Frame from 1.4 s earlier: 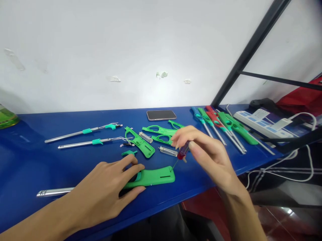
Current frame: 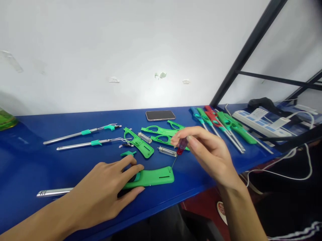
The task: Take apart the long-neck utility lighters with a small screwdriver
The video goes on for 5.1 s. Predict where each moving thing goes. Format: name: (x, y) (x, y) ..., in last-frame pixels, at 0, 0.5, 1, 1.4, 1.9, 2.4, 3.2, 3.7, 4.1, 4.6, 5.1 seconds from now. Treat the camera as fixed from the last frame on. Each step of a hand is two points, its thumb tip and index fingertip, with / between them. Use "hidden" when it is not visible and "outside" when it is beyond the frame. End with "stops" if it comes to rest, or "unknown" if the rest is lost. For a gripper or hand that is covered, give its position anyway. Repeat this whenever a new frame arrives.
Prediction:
right hand: (185, 139)/(176, 137) (176, 150)/(177, 142) (174, 150)/(173, 138) (175, 148)/(176, 142) (176, 147)/(178, 132) (177, 147)/(176, 139) (178, 147)/(182, 142) (177, 151)/(177, 145) (179, 154)/(180, 147) (180, 149)/(184, 145) (177, 154)/(180, 146)

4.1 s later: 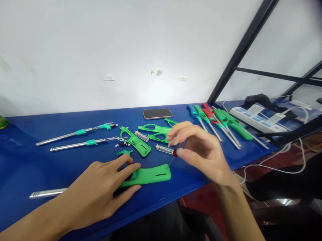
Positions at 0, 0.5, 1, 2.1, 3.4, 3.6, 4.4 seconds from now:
small screwdriver with purple-red handle: (176, 152) (177, 151) (175, 150) (175, 147) (179, 159) (179, 156) (158, 137)
right hand: (173, 151)/(174, 145) (174, 147)/(178, 142) (171, 152)/(174, 143) (168, 154)/(172, 141) (167, 164)/(168, 171) (164, 161)/(164, 167) (137, 138)/(144, 146)

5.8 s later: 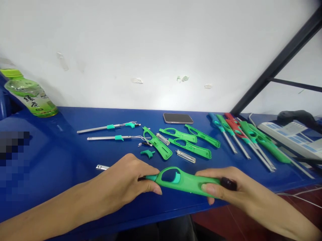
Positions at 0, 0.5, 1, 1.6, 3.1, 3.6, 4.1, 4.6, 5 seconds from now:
small screwdriver with purple-red handle: (228, 183) (233, 193) (234, 180) (234, 177) (221, 188) (222, 190) (221, 190) (214, 192) (215, 193)
green long-neck lighter: (166, 179) (164, 180) (170, 175) (174, 184) (168, 177) stops
left hand: (163, 189)/(155, 195) (162, 187)/(149, 196) (164, 183)/(148, 186) (167, 191)/(150, 198) (153, 170)/(169, 173) (159, 173)/(169, 163) (160, 173)/(165, 171) (161, 175)/(168, 173) (157, 172)/(165, 169)
right hand: (200, 181)/(197, 175) (205, 189)/(194, 175) (205, 174)/(198, 171) (211, 176)/(210, 189) (198, 182)/(191, 172) (201, 181)/(193, 169) (200, 180)/(192, 167) (192, 184)/(187, 172) (191, 185)/(183, 171)

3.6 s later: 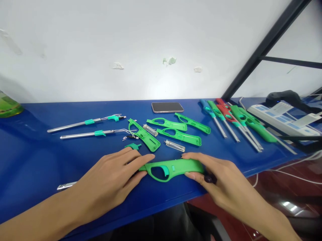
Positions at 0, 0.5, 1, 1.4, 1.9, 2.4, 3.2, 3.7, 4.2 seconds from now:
small screwdriver with purple-red handle: (210, 179) (209, 179) (202, 180) (203, 182) (263, 171) (251, 173) (245, 168) (240, 162) (230, 190)
green lighter casing half: (176, 168) (175, 168) (175, 171) (175, 172) (242, 137) (232, 148) (215, 156) (211, 156) (214, 154)
left hand: (143, 168)/(154, 157) (143, 168)/(151, 165) (145, 171)/(153, 167) (141, 168)/(150, 164) (146, 167)/(152, 162) (143, 167)/(150, 163) (142, 166)/(148, 165) (144, 170)/(148, 165) (124, 177)/(126, 165)
right hand: (189, 171)/(181, 160) (188, 171)/(180, 158) (180, 175)/(175, 163) (178, 177)/(171, 163) (246, 138)/(218, 148) (237, 143)/(210, 149) (215, 161)/(212, 153) (212, 157)/(211, 150) (196, 184)/(192, 162)

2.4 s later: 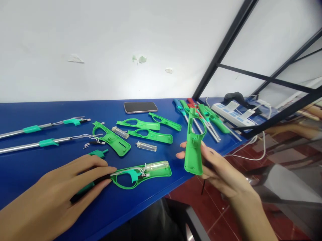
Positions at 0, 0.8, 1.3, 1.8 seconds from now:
small screwdriver with purple-red handle: (207, 165) (206, 160) (203, 156) (193, 183)
green lighter casing half: (194, 144) (183, 153) (180, 153) (180, 152)
left hand: (107, 178)/(116, 172) (105, 177)/(115, 174) (107, 181)/(115, 174) (80, 196)/(87, 179)
right hand: (196, 139)/(179, 147) (183, 157)/(182, 150) (182, 154)/(180, 148) (165, 184)/(161, 163)

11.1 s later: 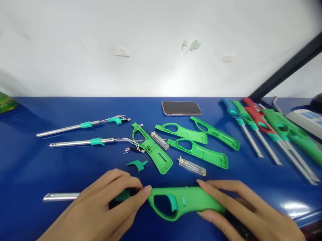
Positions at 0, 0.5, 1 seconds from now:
left hand: (125, 191)/(149, 191) (112, 161)/(121, 160) (126, 152)/(125, 157)

